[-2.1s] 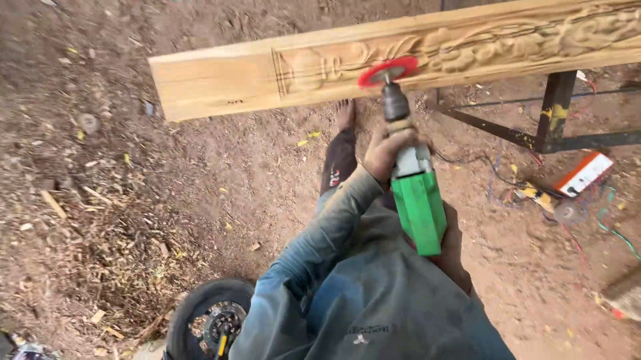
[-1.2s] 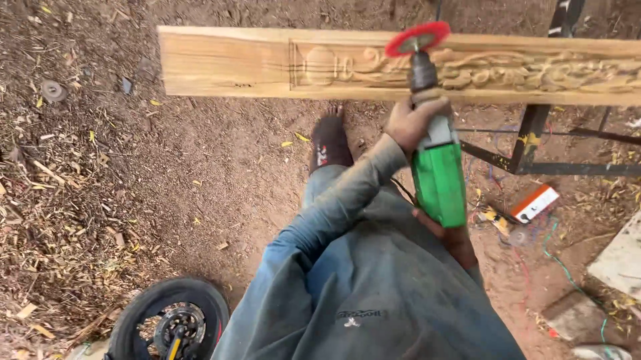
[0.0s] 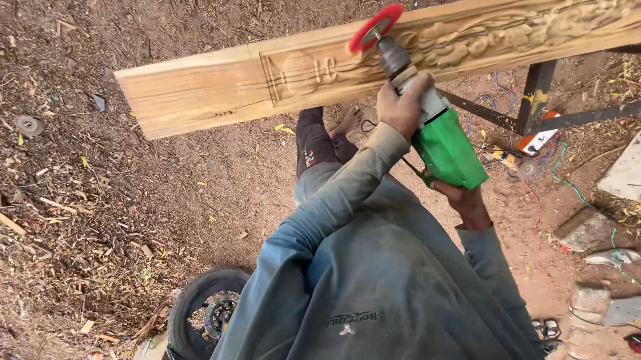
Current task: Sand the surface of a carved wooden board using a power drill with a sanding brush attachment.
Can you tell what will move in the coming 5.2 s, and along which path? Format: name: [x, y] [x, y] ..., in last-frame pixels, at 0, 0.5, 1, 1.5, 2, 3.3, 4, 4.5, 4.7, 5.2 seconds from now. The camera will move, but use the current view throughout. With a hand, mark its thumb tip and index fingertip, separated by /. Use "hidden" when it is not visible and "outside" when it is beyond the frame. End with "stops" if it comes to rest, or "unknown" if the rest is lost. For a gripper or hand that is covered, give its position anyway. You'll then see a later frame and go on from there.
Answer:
green power drill with red sanding brush: [433, 116] [447, 115] [465, 106] [477, 84] [494, 103] [488, 108] [521, 103] [522, 95] [516, 100] [517, 108]
left hand: [426, 77]/[423, 78] [438, 75]/[433, 79] [448, 63]/[444, 71] [458, 40]/[460, 50] [489, 59]/[476, 60] [478, 68]/[471, 66] [523, 57]/[508, 63] [518, 50]/[511, 55] [508, 58]/[505, 62] [507, 72]/[496, 73]
right hand: [432, 183]/[433, 163] [451, 180]/[447, 165] [481, 176]/[475, 155] [505, 161]/[497, 110] [488, 171]/[489, 157] [495, 167]/[497, 138] [517, 172]/[517, 156] [525, 169]/[523, 153] [521, 168]/[528, 145] [511, 175]/[514, 158]

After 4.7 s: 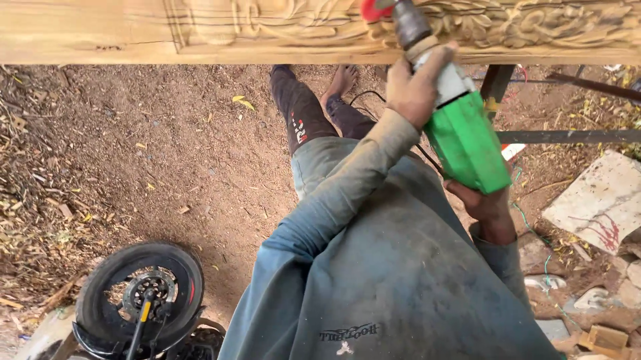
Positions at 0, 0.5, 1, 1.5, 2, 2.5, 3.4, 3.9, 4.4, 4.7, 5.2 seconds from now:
green power drill with red sanding brush: [453, 102] [455, 113] [444, 131] [405, 127] [429, 126] [485, 119] [496, 116] [519, 129] [418, 120] [416, 127] [461, 126]
left hand: [447, 49]/[447, 56] [447, 68]/[439, 69] [462, 83]/[451, 81] [445, 79]/[425, 84] [458, 80]/[441, 87] [493, 69]/[490, 77] [492, 73]/[491, 73] [542, 84]/[530, 86] [437, 68]/[437, 73] [454, 79]/[455, 77] [507, 90]/[493, 100]
right hand: [448, 181]/[459, 157] [440, 187]/[446, 168] [414, 196]/[429, 177] [358, 188]/[376, 169] [387, 193]/[397, 175] [487, 195]/[499, 152] [509, 183]/[523, 138] [488, 191]/[518, 160] [392, 188]/[428, 154] [371, 191]/[407, 172] [404, 188]/[441, 170]

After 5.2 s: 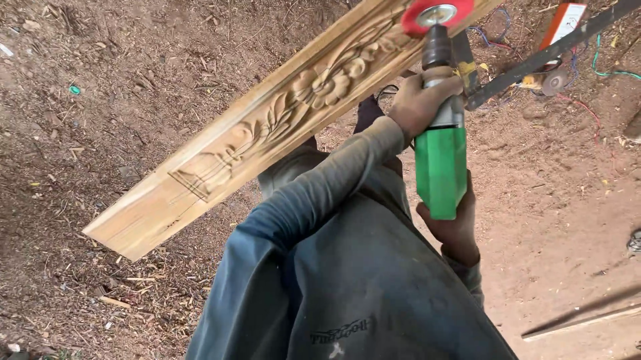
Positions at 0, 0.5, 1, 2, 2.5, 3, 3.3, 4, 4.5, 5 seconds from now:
green power drill with red sanding brush: [441, 128] [461, 124] [476, 116] [466, 124] [476, 102] [461, 105] [478, 103] [470, 107] [481, 97] [480, 85]
left hand: [460, 83]/[457, 90] [471, 78]/[466, 84] [482, 68]/[478, 79] [473, 81]/[468, 79] [470, 54]/[471, 61] [445, 55]/[454, 54] [474, 56]/[474, 62] [460, 62]/[471, 65] [481, 45]/[477, 51] [471, 32]/[481, 36]
right hand: [421, 202]/[446, 170] [450, 200]/[471, 163] [473, 197]/[489, 156] [474, 177]/[482, 158] [481, 174]/[496, 137] [473, 177]/[486, 138] [484, 179]/[498, 142] [477, 177]/[496, 139] [477, 164]/[498, 141] [492, 162]/[512, 122]

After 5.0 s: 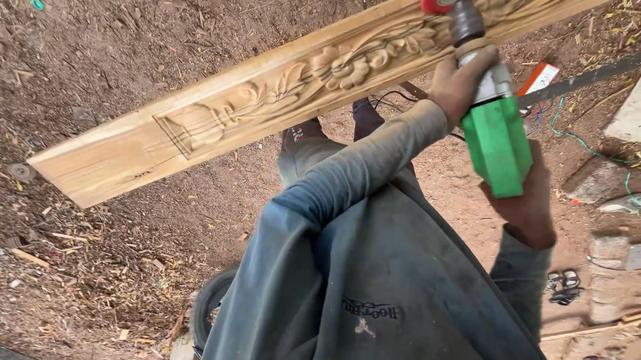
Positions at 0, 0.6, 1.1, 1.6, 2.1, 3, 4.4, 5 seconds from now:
green power drill with red sanding brush: [488, 102] [534, 77] [570, 47] [521, 105] [551, 73] [579, 67] [615, 60] [635, 53]
left hand: [493, 50]/[499, 57] [513, 36]/[529, 37] [513, 31]/[533, 28] [498, 77]/[508, 68] [543, 31]/[541, 33] [573, 18]/[563, 26] [622, 7]/[600, 22] outside/[583, 29]
right hand: [481, 177]/[508, 143] [554, 149]/[582, 106] [621, 119]/[613, 65] [565, 164]/[580, 116] [543, 152]/[577, 107] [578, 145]/[611, 98] [601, 135]/[638, 96] [630, 144]/[637, 114]

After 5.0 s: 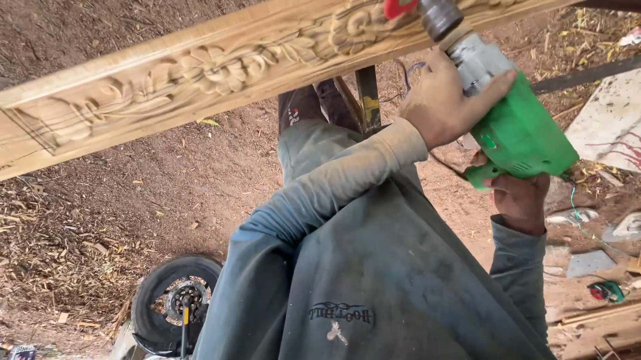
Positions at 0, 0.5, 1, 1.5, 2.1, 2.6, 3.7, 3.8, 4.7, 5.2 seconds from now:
green power drill with red sanding brush: [491, 92] [563, 93] [542, 97] [544, 104] [509, 125] [506, 125] [561, 54] [579, 43] [476, 99] [399, 109]
left hand: [507, 83]/[443, 61] [616, 140]/[589, 76] [600, 110]/[568, 81] [613, 115]/[559, 94] [568, 146]/[530, 122] [567, 150]/[518, 127] outside/[591, 27] outside/[594, 31] [542, 108]/[495, 88] [437, 156]/[427, 111]
right hand: [491, 182]/[499, 152] [550, 181]/[534, 147] [533, 166]/[516, 135] [528, 175]/[522, 138] [488, 190]/[476, 155] [479, 199]/[469, 161] [593, 127]/[569, 101] [609, 126]/[591, 95] [467, 176]/[455, 144] [348, 188]/[359, 169]

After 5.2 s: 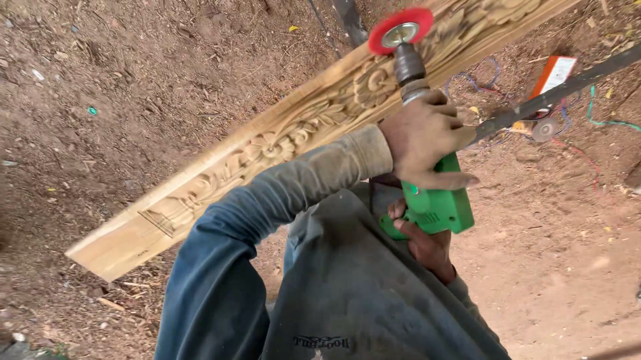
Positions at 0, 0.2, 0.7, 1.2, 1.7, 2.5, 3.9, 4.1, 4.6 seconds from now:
green power drill with red sanding brush: [427, 148] [416, 157] [388, 167] [376, 143] [370, 143] [369, 139] [354, 170] [358, 174] [384, 170]
left hand: [470, 185]/[451, 146] [444, 201]/[437, 162] [399, 214]/[403, 180] [376, 182]/[394, 149] [368, 170]/[390, 143] [371, 168]/[383, 139] [356, 208]/[371, 165] [362, 211]/[374, 172] [387, 207]/[400, 170]
right hand: [400, 224]/[405, 205] [372, 233]/[384, 211] [335, 221]/[352, 206] [322, 206]/[332, 193] [319, 210]/[332, 193] [316, 209]/[333, 187] [339, 242]/[347, 215] [345, 242]/[363, 209] [366, 224]/[396, 203]

